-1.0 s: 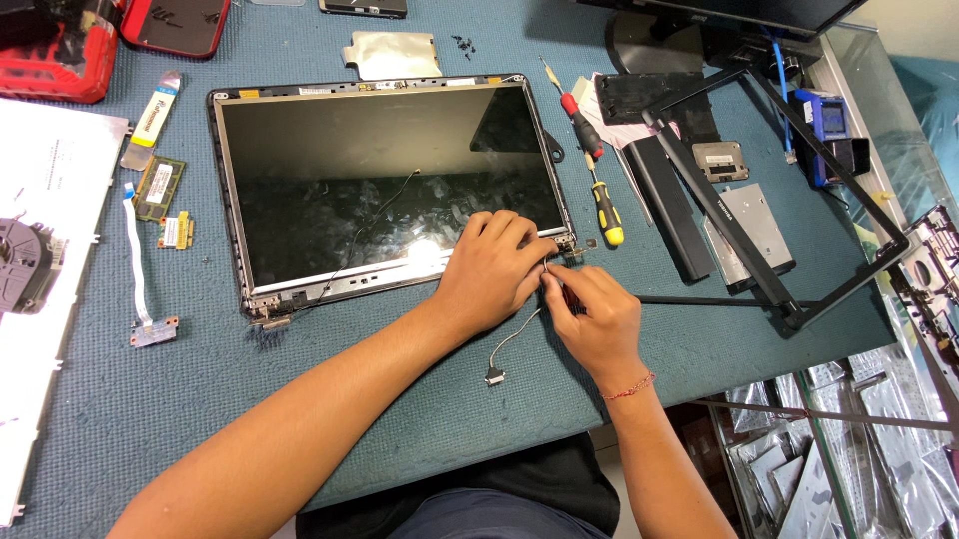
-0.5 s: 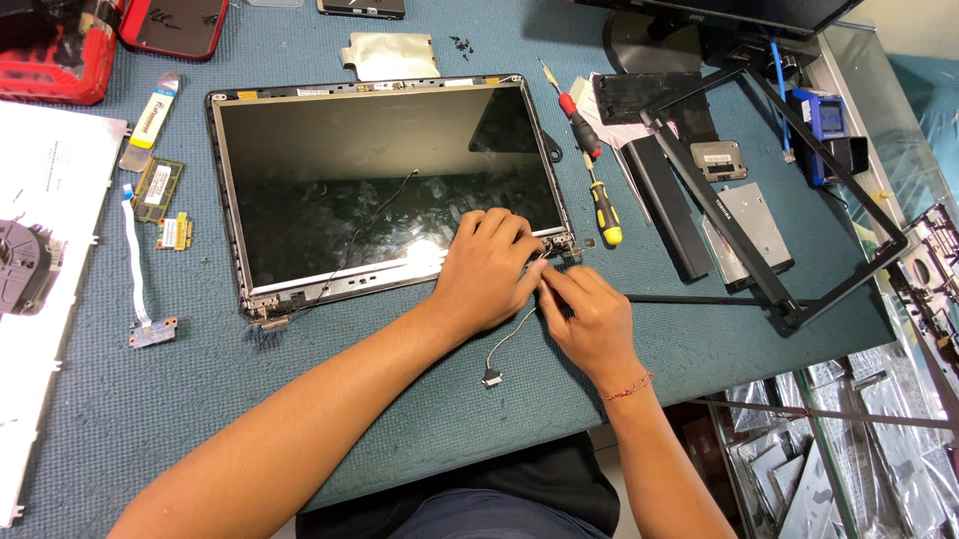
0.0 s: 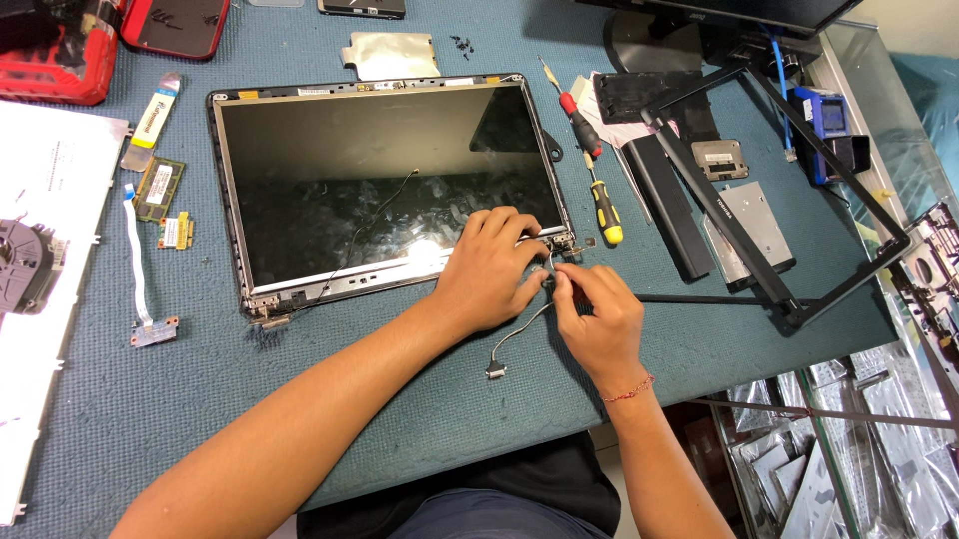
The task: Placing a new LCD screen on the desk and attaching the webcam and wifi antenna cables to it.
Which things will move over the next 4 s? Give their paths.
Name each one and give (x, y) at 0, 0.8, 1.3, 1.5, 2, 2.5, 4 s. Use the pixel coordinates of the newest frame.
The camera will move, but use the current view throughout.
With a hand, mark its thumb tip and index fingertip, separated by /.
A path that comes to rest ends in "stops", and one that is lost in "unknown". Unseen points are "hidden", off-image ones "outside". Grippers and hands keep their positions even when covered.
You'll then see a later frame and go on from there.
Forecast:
gray display cable with connector: (518, 329) (498, 319) (496, 327) (495, 326) (522, 326) (515, 332) (534, 305)
thin white antenna wire: hidden hidden (580, 383) (590, 384) (521, 359) (503, 355) hidden
left hand: (542, 281)/(539, 262) (537, 248)/(537, 246) (552, 266)/(559, 244) (554, 270)/(561, 248) (540, 276)/(565, 254) (543, 275)/(560, 249) (543, 277)/(549, 251)
right hand: (562, 279)/(557, 275) (552, 279)/(548, 278) (554, 291)/(546, 280) (553, 284)/(551, 279) (543, 282)/(563, 277) (545, 288)/(541, 280) (550, 293)/(551, 270)

